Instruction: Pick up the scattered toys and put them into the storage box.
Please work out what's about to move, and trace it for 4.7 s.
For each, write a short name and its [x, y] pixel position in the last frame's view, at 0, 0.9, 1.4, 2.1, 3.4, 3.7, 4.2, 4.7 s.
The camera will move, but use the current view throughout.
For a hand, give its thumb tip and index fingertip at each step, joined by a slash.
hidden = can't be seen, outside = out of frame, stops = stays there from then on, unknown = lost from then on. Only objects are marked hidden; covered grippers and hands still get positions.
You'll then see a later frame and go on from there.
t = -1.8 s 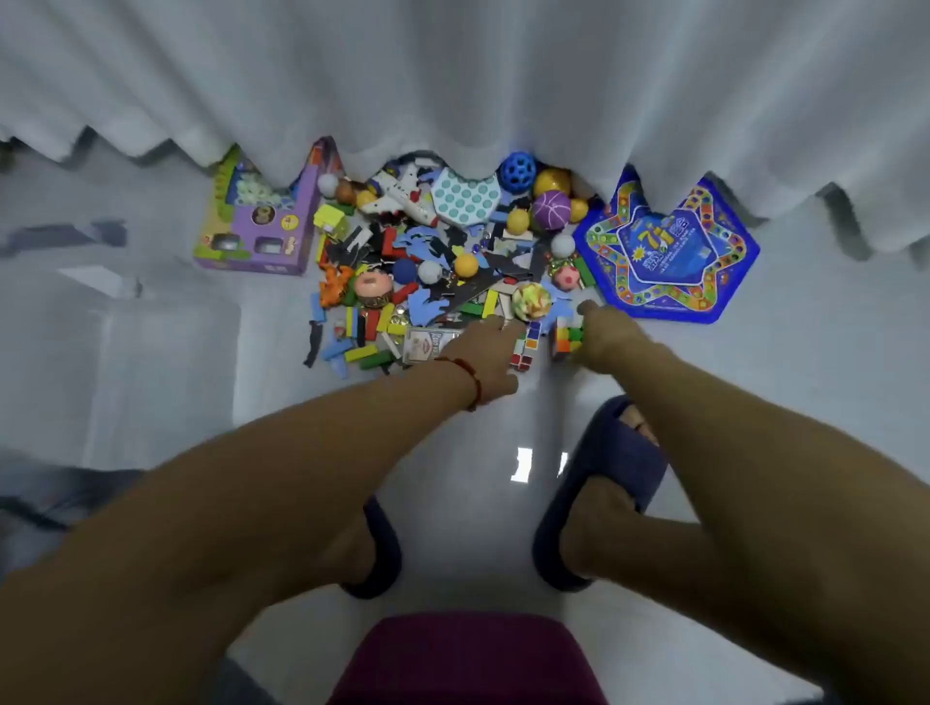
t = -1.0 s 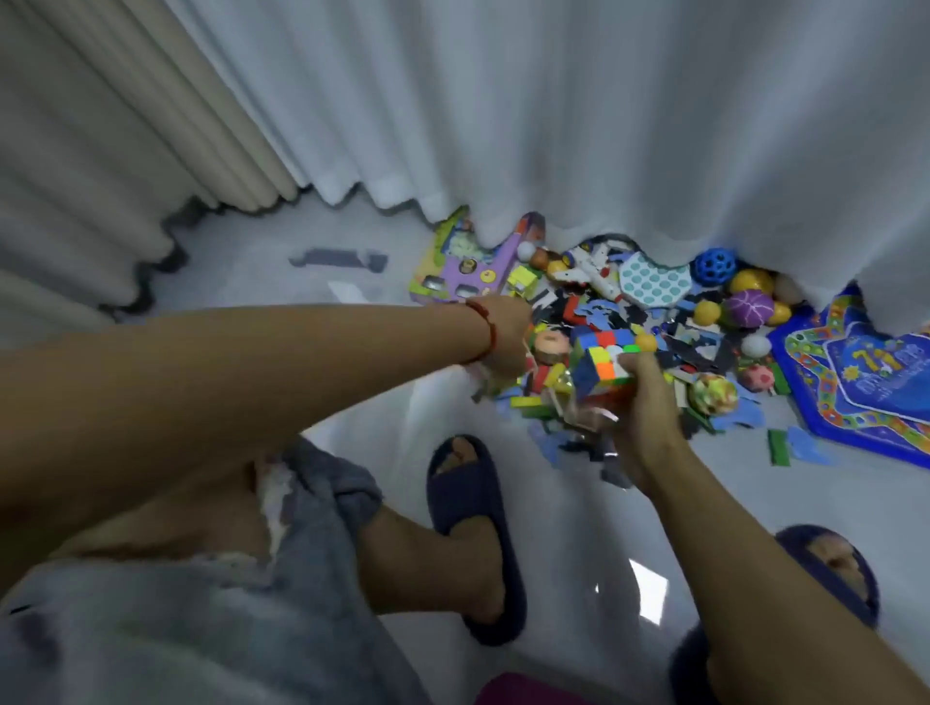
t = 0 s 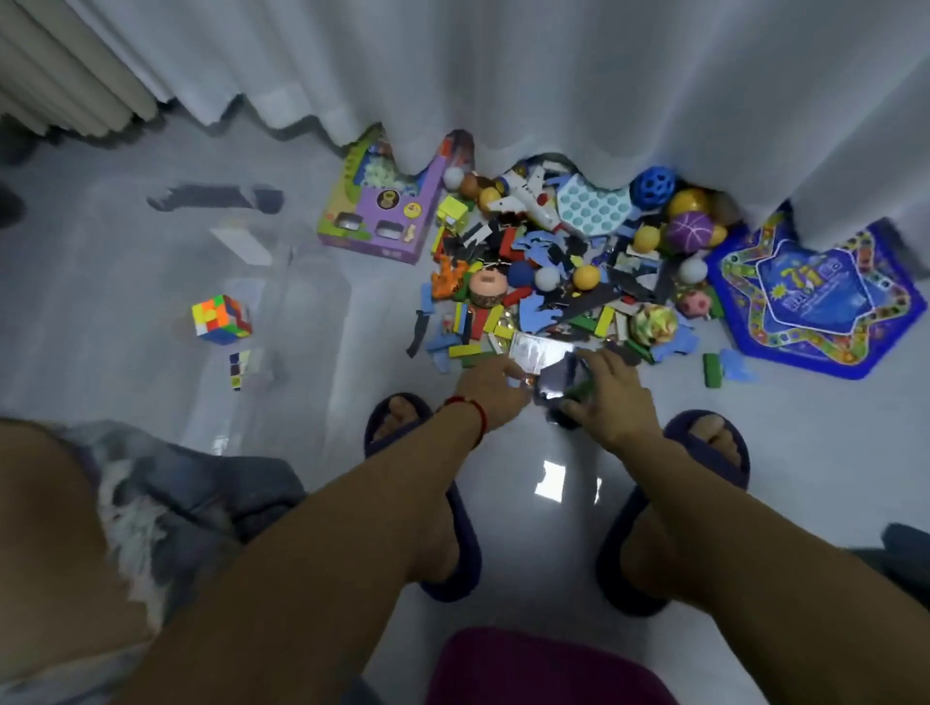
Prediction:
small card box: [541, 358] [532, 344] [221, 261] [204, 355] stops
blue ball with holes: [654, 188] [654, 188] [654, 188] [654, 188] [654, 188] [654, 188] [665, 192] [472, 184]
purple ball: [690, 233] [690, 233] [690, 233] [690, 233] [690, 233] [690, 233] [715, 235] [658, 208]
left hand: [524, 395]/[523, 380] [546, 358]/[532, 316] [182, 244]/[157, 259] [497, 300]/[493, 264] [572, 180]/[565, 187] [640, 210]/[649, 195] [648, 188]/[670, 160] [512, 190]/[481, 165]
right hand: [560, 407]/[581, 359] [542, 336]/[544, 337] [435, 306]/[433, 325] [644, 341]/[661, 307] [809, 245]/[847, 242] [760, 276]/[747, 237] [704, 245]/[735, 211] [643, 215]/[640, 183]

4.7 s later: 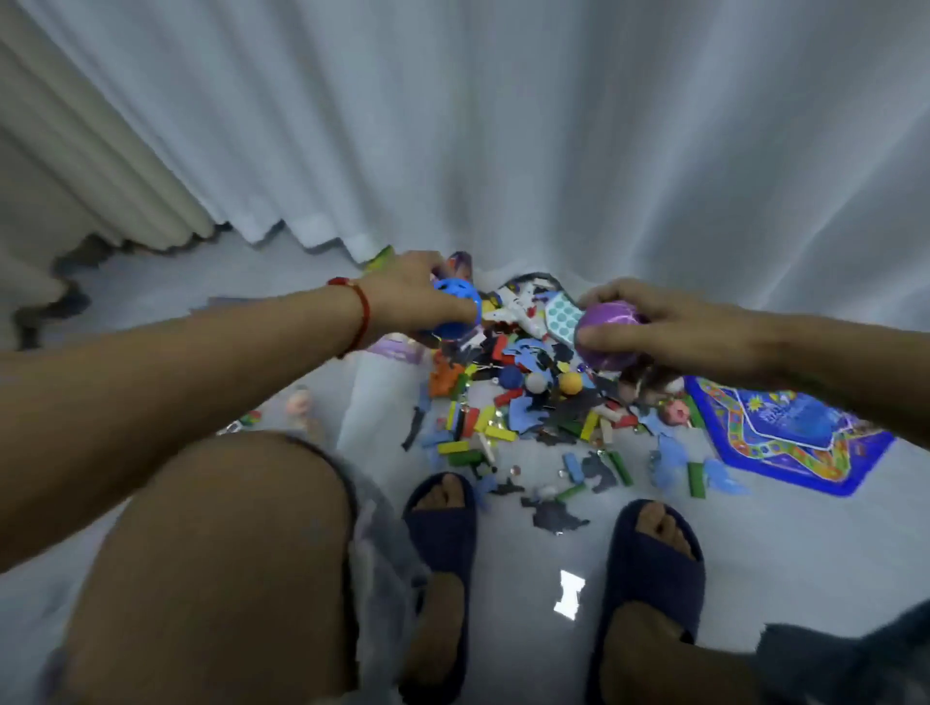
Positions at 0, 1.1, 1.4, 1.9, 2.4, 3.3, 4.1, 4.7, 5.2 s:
blue ball with holes: [455, 307] [204, 481] [204, 481] [204, 481] [204, 481] [204, 481] [204, 481] [204, 481] hidden
purple ball: [609, 334] [313, 403] stops
orange toy animal: [445, 375] [451, 379] [451, 371] [450, 356] [162, 504] hidden [261, 557] stops
large yellow ball: [662, 321] [662, 321] [662, 321] [632, 309] [212, 404] hidden [228, 511] stops
teal octagonal pop-it: [564, 317] [564, 317] [564, 317] [564, 317] [570, 319] [579, 322] [525, 355] [214, 508] [227, 457]
left hand: [479, 320]/[457, 297] [447, 400]/[440, 370] [457, 389]/[459, 358] [453, 333]/[456, 324] [67, 514]/[61, 479] [517, 340]/[518, 329] [472, 350]/[472, 360] [89, 531]/[67, 520] [388, 368]/[389, 333]
right hand: [579, 349]/[581, 321] [653, 385]/[648, 388] [676, 363]/[690, 344] [617, 323]/[636, 302] [142, 395]/[171, 407] [596, 333]/[611, 322] [535, 341]/[531, 351] [398, 395]/[410, 396] [551, 328]/[563, 322]

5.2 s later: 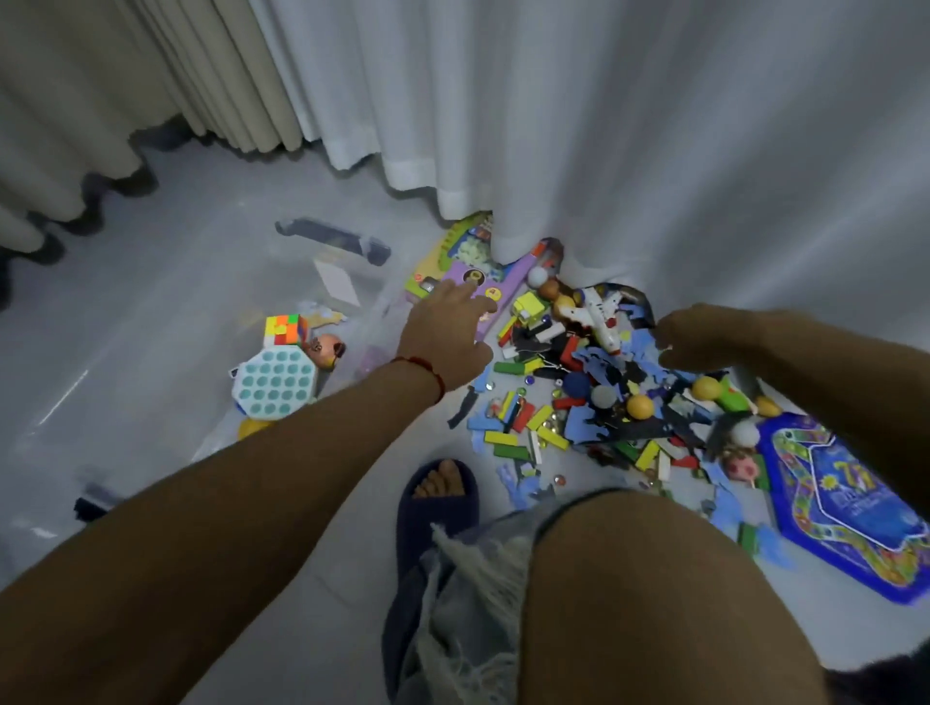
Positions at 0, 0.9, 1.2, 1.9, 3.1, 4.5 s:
yellow and white toy airplane: [597, 315] [623, 323] [564, 345] [288, 300] hidden [316, 325]
green toy with yellow ball tip: [722, 394] [722, 394] [722, 394] [722, 394] [722, 394] [661, 364]
lime-yellow blocky toy: [529, 307] [529, 307] [529, 307] [529, 307] [529, 307] [568, 320]
left hand: [484, 346]/[491, 309] [511, 374]/[509, 343] [536, 382]/[530, 398] [291, 364]/[268, 343] [587, 373]/[585, 356] [568, 312]/[566, 309]
right hand: [659, 351]/[668, 347] [660, 339]/[654, 360] [608, 375]/[593, 404] [468, 407]/[462, 417] [770, 453]/[772, 433] [682, 313]/[654, 328]

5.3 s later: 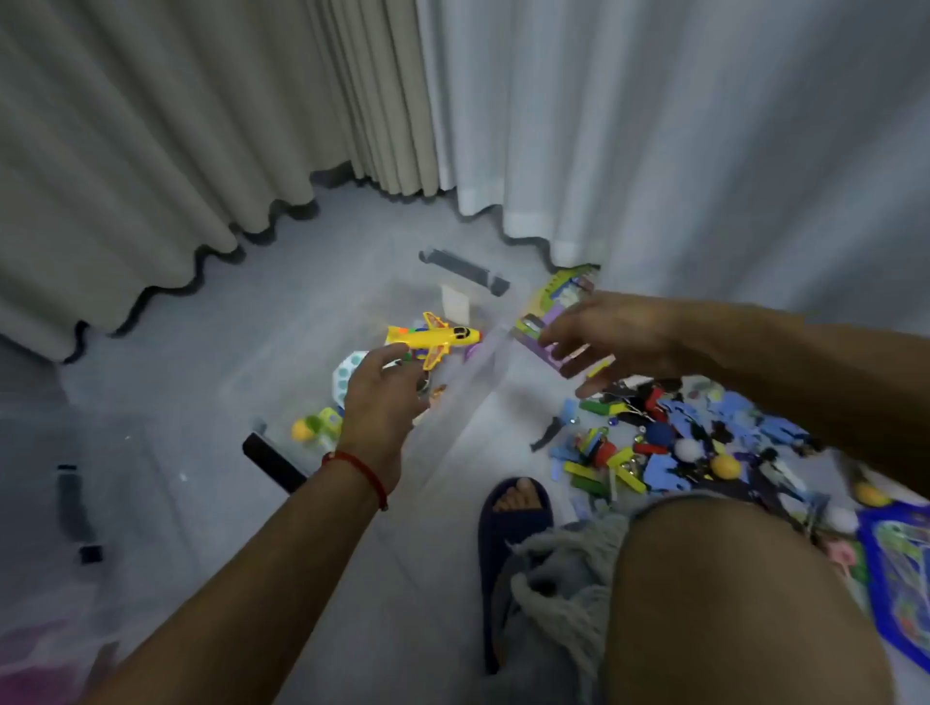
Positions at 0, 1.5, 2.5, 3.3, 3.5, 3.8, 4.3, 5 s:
orange ping-pong ball: [725, 467] [752, 452] [646, 389] hidden hidden hidden hidden hidden
white ping-pong ball: [689, 451] hidden [627, 429] hidden hidden hidden hidden hidden
white ping-pong ball: [840, 519] [914, 496] [875, 435] hidden hidden hidden hidden hidden
small pink soccer ball: [840, 552] hidden [861, 475] hidden hidden hidden hidden hidden
orange ping-pong ball: [872, 494] [876, 493] [812, 443] hidden hidden hidden hidden hidden
white round toy with black stripe: hidden hidden hidden hidden hidden hidden [851, 471] [633, 498]
bunch of dark and blue flat puzzle pieces: hidden hidden hidden hidden hidden [828, 517] [828, 517] [804, 518]
left hand: [418, 371]/[420, 348] [746, 462]/[758, 437] [654, 391]/[653, 402] [477, 351]/[492, 344] [807, 317]/[817, 322] [867, 431]/[867, 413] [733, 448]/[741, 444] [732, 459]/[727, 462]
right hand: [545, 339]/[546, 350] [884, 487]/[905, 482] [832, 431]/[805, 432] [748, 378]/[746, 391] outside outside [874, 475]/[891, 444] [790, 507]/[822, 483]

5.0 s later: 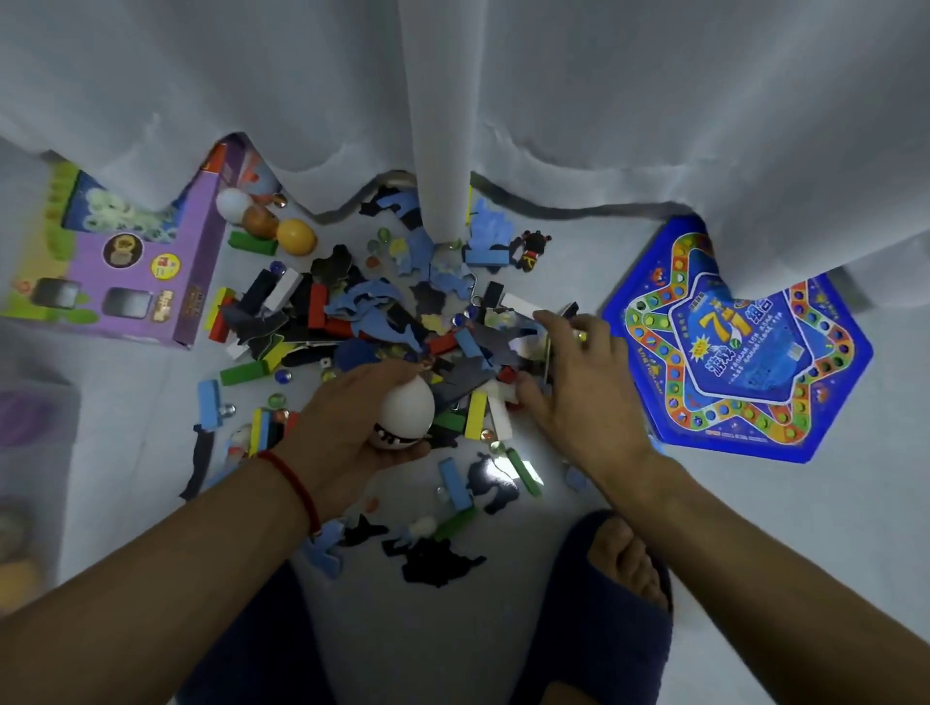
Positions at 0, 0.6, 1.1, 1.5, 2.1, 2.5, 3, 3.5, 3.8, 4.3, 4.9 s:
white round toy with black stripe: [404, 411] [396, 406] [143, 447] outside outside stops
bunch of dark and blue flat puzzle pieces: [549, 353] [504, 316] [455, 264] outside outside outside hidden hidden hidden hidden hidden
small dark blue ball: [355, 356] [355, 356] [355, 356] [355, 356] [355, 356] [355, 356] [369, 331] [432, 317] [93, 364] outside outside
orange ping-pong ball: [295, 237] [295, 237] [295, 237] [295, 237] [295, 237] [295, 237] [307, 233] [265, 259] outside outside outside
small brown ball: [260, 221] [260, 221] [260, 221] [260, 221] [260, 221] [260, 221] [131, 306] outside outside outside hidden
gray and orange toy: [257, 176] [257, 176] [257, 176] [257, 176] [257, 176] [257, 176] [257, 176] [257, 176] [257, 176] [259, 164] [262, 150]
left hand: [414, 365]/[412, 371] [391, 368]/[392, 373] outside unknown
right hand: [517, 371]/[540, 311] [502, 333]/[510, 294] [262, 294]/[299, 390] unknown

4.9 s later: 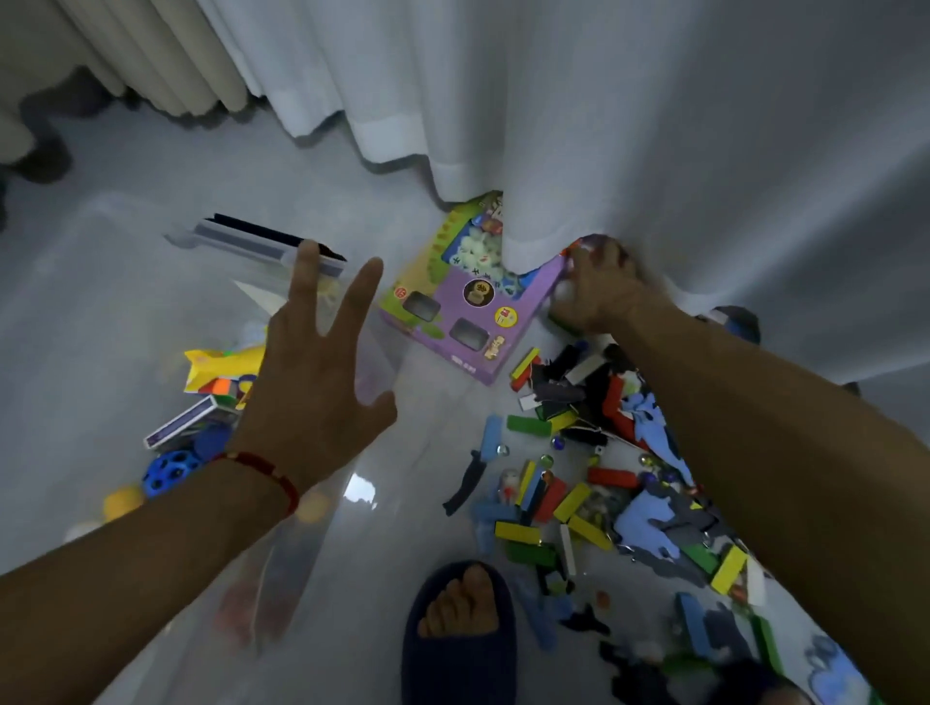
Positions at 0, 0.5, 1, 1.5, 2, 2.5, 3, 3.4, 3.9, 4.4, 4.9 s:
white ping-pong ball: hidden hidden [532, 270] [188, 482] [188, 482] hidden hidden hidden hidden hidden hidden
gray and orange toy: [589, 244] [550, 232] [492, 212] [152, 411] stops
bunch of flat puzzle pieces and blocks: hidden hidden hidden hidden [686, 539] [670, 503] [682, 493] [743, 487] [6, 509] [69, 553] [108, 581]
left hand: [386, 397]/[372, 267] [396, 397]/[377, 266] [390, 383]/[367, 262] [382, 384]/[369, 287] [595, 585]/[587, 510] [640, 531]/[665, 480] [697, 505]/[681, 462] [736, 525]/[736, 509] outside outside outside/[572, 659]
right hand: [550, 302]/[573, 252] [597, 298]/[590, 277] [482, 184]/[457, 184] [365, 157]/[368, 248] [724, 625]/[746, 528] [675, 548]/[689, 462] [709, 500]/[708, 473] [818, 537]/[805, 508] outside/[34, 613] [549, 573]/[538, 563] outside

